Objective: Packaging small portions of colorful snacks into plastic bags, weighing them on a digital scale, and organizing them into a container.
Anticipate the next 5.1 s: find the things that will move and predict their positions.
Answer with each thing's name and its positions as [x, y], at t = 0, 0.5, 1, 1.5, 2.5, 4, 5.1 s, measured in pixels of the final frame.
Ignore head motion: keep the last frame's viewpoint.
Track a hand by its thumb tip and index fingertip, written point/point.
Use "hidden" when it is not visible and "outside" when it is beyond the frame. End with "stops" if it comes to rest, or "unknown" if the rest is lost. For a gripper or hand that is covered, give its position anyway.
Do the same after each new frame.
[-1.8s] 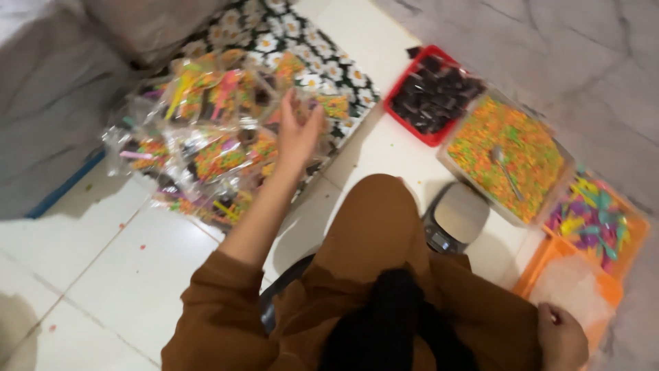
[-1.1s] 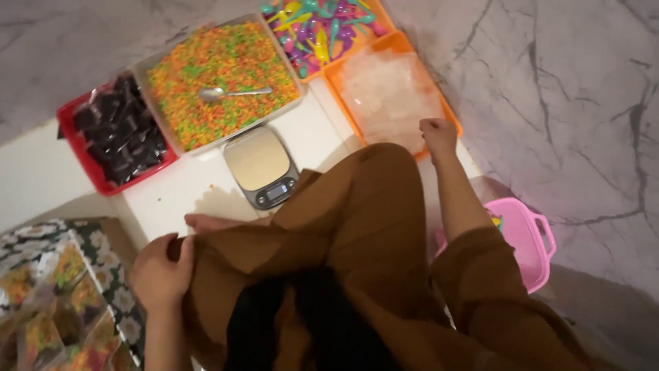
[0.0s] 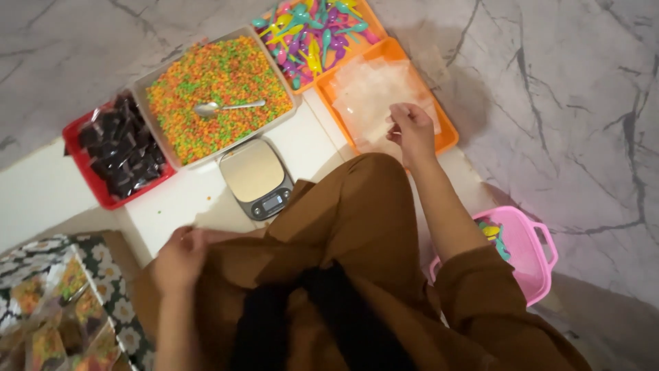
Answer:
clear plastic zip bag: [383, 126] [272, 191] [236, 223] [274, 237] [271, 208] [264, 99] [183, 139]
metal spoon: [227, 107] [227, 107] [227, 107] [227, 107] [227, 107] [227, 107] [224, 93]
left hand: [198, 232]/[190, 232] [229, 189]/[232, 181] [247, 212]/[234, 226] [291, 242]/[261, 199] [286, 225]/[265, 178] [281, 109]/[249, 75] [202, 136]/[160, 126]
right hand: [394, 109]/[395, 108] [310, 184]/[306, 179] [261, 224]/[249, 216] [278, 234]/[271, 227] [275, 211]/[260, 205] [288, 79]/[282, 78] [253, 76]/[247, 70]

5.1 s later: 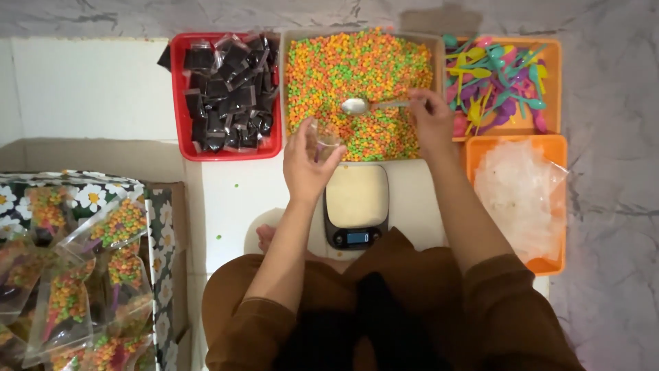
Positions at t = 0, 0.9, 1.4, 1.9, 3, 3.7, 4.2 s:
clear plastic zip bag: [325, 144] [324, 142] [324, 137] [323, 140] [324, 137] [338, 129] [315, 128]
metal spoon: [377, 105] [367, 117] [388, 120] [374, 116] [383, 108] [377, 122] [384, 119]
left hand: [346, 151]/[310, 119] [349, 150]/[310, 120] [350, 146]/[309, 116] [345, 148]/[308, 119] [351, 144]/[312, 115] [360, 142]/[322, 107] [343, 133]/[298, 108]
right hand: [414, 103]/[412, 94] [411, 105]/[395, 106] [421, 116]/[408, 117] [418, 110]/[404, 110] [420, 112]/[409, 107] [408, 128]/[398, 122] [418, 123]/[407, 119]

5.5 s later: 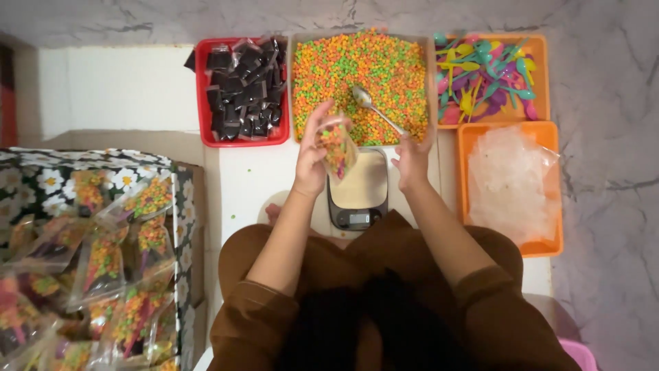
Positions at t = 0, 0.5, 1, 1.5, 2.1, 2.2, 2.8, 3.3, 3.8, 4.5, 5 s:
clear plastic zip bag: [337, 147] [381, 231] [389, 275] [391, 272] [365, 201] [354, 190] [352, 173] [365, 189] [365, 189] [358, 167] [293, 159]
small purple plastic spoon: [339, 168] hidden hidden hidden hidden hidden [344, 175] [356, 190] [356, 190] hidden hidden
left hand: [328, 152]/[332, 97] [381, 280]/[387, 212] [401, 335]/[382, 274] [415, 329]/[388, 272] [354, 200]/[344, 192] [341, 185]/[330, 181] [338, 171]/[315, 167] [330, 197]/[309, 177] [343, 215]/[331, 201] [335, 169]/[331, 169] [298, 171]/[253, 134]
right hand: [406, 132]/[432, 128] [413, 232]/[412, 225] [423, 278]/[419, 273] [411, 274]/[409, 269] [425, 200]/[427, 187] [430, 194]/[431, 184] [416, 184]/[416, 178] [423, 191]/[422, 184] [420, 216]/[417, 209] [405, 204]/[400, 198] [293, 175]/[307, 134]

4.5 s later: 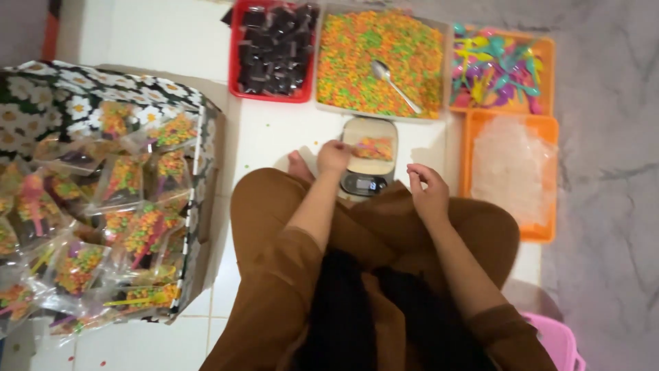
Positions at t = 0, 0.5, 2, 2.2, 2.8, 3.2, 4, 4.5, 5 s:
clear plastic zip bag: [371, 148] [317, 113] [317, 88] [314, 89] [332, 144] [350, 197] [376, 229] [394, 224] [405, 267]
dark sauce sachet: hidden hidden [248, 28] [270, 44] [319, 150] [343, 199] [373, 222] [392, 225] [381, 244]
left hand: [349, 147]/[345, 149] [322, 117]/[287, 81] [256, 34]/[254, 35] [265, 56]/[266, 53] [303, 149]/[307, 145] [327, 202]/[329, 197] [376, 251]/[370, 213] [378, 239]/[382, 232] [407, 250]/[407, 237]
right hand: [412, 175]/[408, 168] [313, 134]/[332, 97] [304, 102]/[327, 68] [304, 106]/[323, 71] [316, 159]/[335, 117] [328, 203]/[349, 164] [353, 220]/[380, 190] [373, 228]/[399, 191] [412, 243]/[410, 228]

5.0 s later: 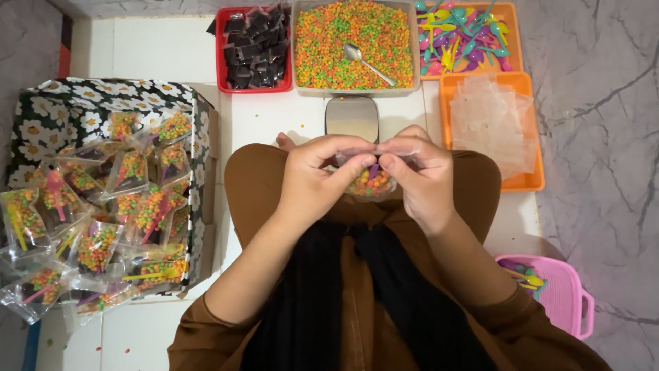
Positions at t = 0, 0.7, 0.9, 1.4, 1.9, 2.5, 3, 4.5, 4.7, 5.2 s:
clear plastic zip bag: [372, 175] [381, 165] [327, 152] [115, 188] [96, 140] stops
clear plastic zip bag: hidden hidden hidden hidden hidden hidden [480, 138] [372, 151] [371, 167] [372, 181]
small purple plastic spoon: [373, 171] [364, 166] [291, 155] [68, 211] [69, 208] hidden hidden hidden hidden hidden
left hand: [372, 161]/[370, 148] [356, 159]/[355, 152] [289, 150]/[286, 146] [76, 220]/[72, 223] [28, 242]/[21, 253] [284, 162]/[267, 153] [282, 155]/[269, 150] [372, 148]/[367, 150] [380, 157]/[378, 164] [371, 196]/[381, 131]
right hand: [377, 157]/[375, 145] [384, 155]/[386, 143] [397, 153]/[393, 139] [444, 161]/[450, 158] [444, 158]/[450, 158] [453, 158]/[457, 158] [465, 150]/[495, 135] [405, 155]/[399, 148] [384, 155]/[380, 150] [360, 191]/[364, 158]

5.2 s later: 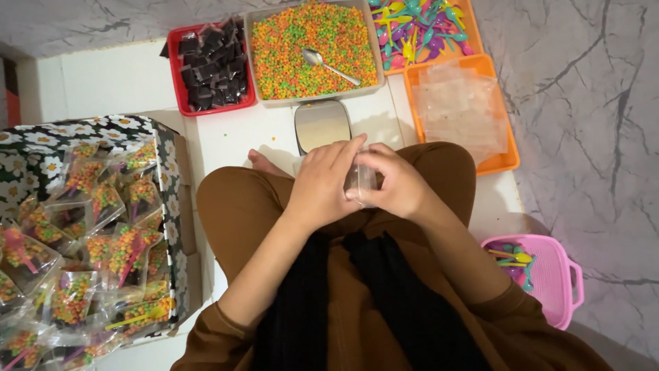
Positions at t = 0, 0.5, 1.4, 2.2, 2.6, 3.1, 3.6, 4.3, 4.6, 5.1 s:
clear plastic zip bag: [362, 181] [355, 178] [351, 167] [365, 159] [373, 133] [365, 81] [366, 85] [338, 119] [341, 136] [330, 114]
metal spoon: [329, 66] [329, 66] [329, 66] [329, 66] [329, 66] [329, 66] [329, 66] [329, 66] [329, 66] [342, 75]
small purple plastic spoon: hidden hidden hidden hidden hidden hidden [408, 36] [358, 97] [329, 132] [323, 117]
left hand: [362, 200]/[363, 136] [361, 192]/[362, 147] [356, 185]/[351, 129] [371, 162]/[369, 118] [381, 134]/[388, 82] [385, 63]/[362, 37] [383, 64]/[361, 37] [355, 113]/[329, 68] [331, 144]/[323, 101] [321, 103]/[300, 69]
right hand: [351, 197]/[350, 164] [359, 184]/[357, 175] [367, 181]/[369, 152] [367, 165]/[365, 143] [379, 119]/[379, 115] [414, 38]/[410, 40] [407, 40]/[407, 33] [351, 93]/[348, 66] [341, 135]/[335, 119] [344, 79]/[349, 81]

